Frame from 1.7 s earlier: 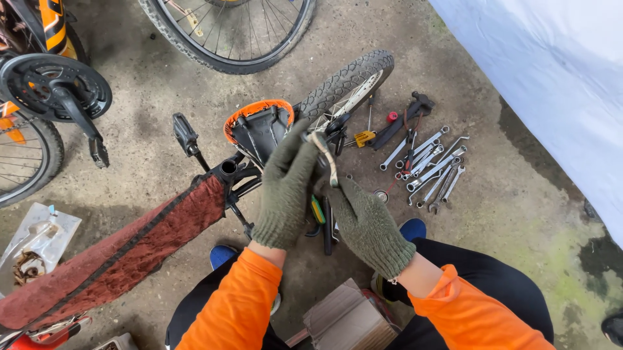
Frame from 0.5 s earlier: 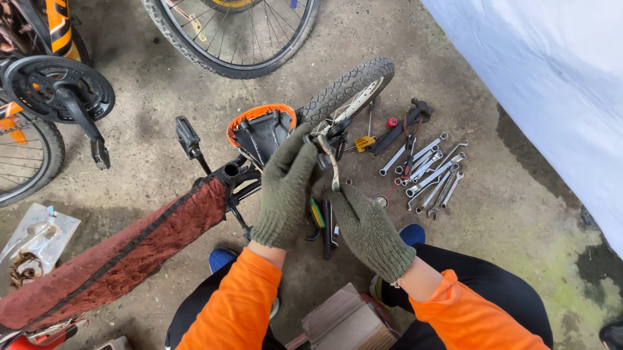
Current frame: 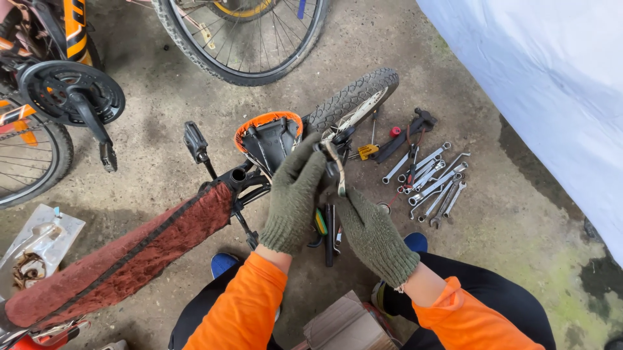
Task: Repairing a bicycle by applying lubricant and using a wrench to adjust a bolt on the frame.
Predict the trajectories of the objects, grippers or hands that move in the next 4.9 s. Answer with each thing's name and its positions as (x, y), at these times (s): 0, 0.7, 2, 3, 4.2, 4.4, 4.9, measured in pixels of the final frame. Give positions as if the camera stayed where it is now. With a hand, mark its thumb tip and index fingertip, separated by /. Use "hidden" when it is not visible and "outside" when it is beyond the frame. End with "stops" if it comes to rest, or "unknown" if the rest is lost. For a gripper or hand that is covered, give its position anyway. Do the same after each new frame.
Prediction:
small grey metal bicycle part with bolt: (320, 149) (306, 147) (309, 144) (321, 151) (305, 151) (323, 149) (325, 149)
left hand: (322, 157)/(319, 139) (306, 154)/(303, 134) (306, 153)/(303, 132) (323, 158)/(318, 135) (294, 141)/(288, 124) (329, 158)/(320, 134) (324, 154)/(321, 133)
right hand: (331, 217)/(325, 198) (345, 224)/(328, 203) (331, 204)/(332, 175) (339, 201)/(340, 169) (341, 199)/(340, 169) (342, 196)/(342, 168) (341, 203)/(342, 169)

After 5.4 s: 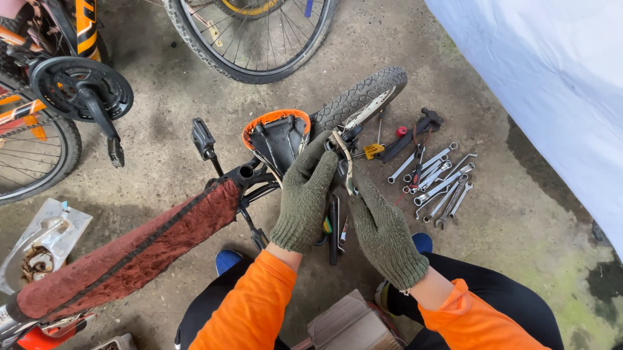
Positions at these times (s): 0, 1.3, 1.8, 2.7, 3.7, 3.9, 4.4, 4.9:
old white and green toothbrush: (349, 176) (343, 178) (343, 177) (335, 184) (351, 171) (351, 169) (353, 177) (360, 166)
small grey metal bicycle part with bolt: (331, 147) (319, 139) (320, 137) (297, 143) (328, 144) (328, 143) (326, 141) (321, 143)
left hand: (330, 153)/(326, 133) (316, 145)/(312, 127) (318, 147)/(316, 130) (286, 139)/(284, 122) (318, 149)/(313, 130) (317, 148)/(310, 128) (316, 147)/(310, 126) (324, 145)/(317, 128)
right hand: (348, 204)/(352, 166) (337, 209)/(336, 181) (334, 209)/(336, 179) (344, 211)/(340, 181) (355, 198)/(350, 181) (356, 197)/(347, 190) (366, 190)/(353, 192) (364, 188)/(368, 158)

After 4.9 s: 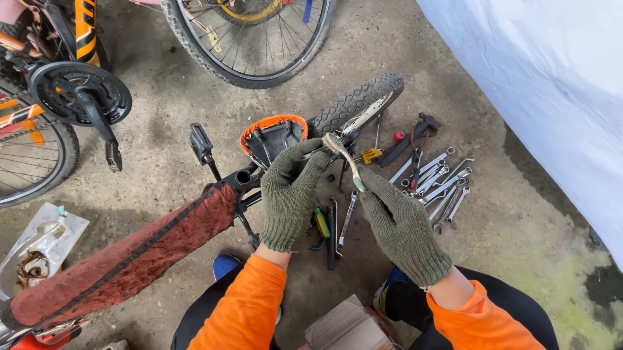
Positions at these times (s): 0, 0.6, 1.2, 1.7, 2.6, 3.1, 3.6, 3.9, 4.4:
old white and green toothbrush: (355, 175) (357, 173) (367, 166) (349, 180) (350, 180) (349, 179) (348, 182) (346, 180) (351, 178)
small grey metal bicycle part with bolt: (316, 153) (319, 152) (314, 148) (320, 151) (331, 158) (328, 157) (324, 153) (324, 155) (338, 164)
left hand: (319, 154)/(313, 137) (311, 161)/(312, 144) (312, 152)/(309, 132) (319, 157)/(313, 137) (329, 161)/(326, 143) (325, 159)/(325, 142) (324, 154)/(321, 135) (323, 156)/(320, 137) (342, 167)/(341, 148)
right hand: (359, 197)/(363, 167) (362, 192)/(362, 165) (373, 193)/(379, 162) (357, 203)/(355, 179) (363, 189)/(353, 181) (353, 206)/(347, 188) (356, 203)/(354, 185) (353, 202)/(349, 184) (364, 208)/(349, 196)

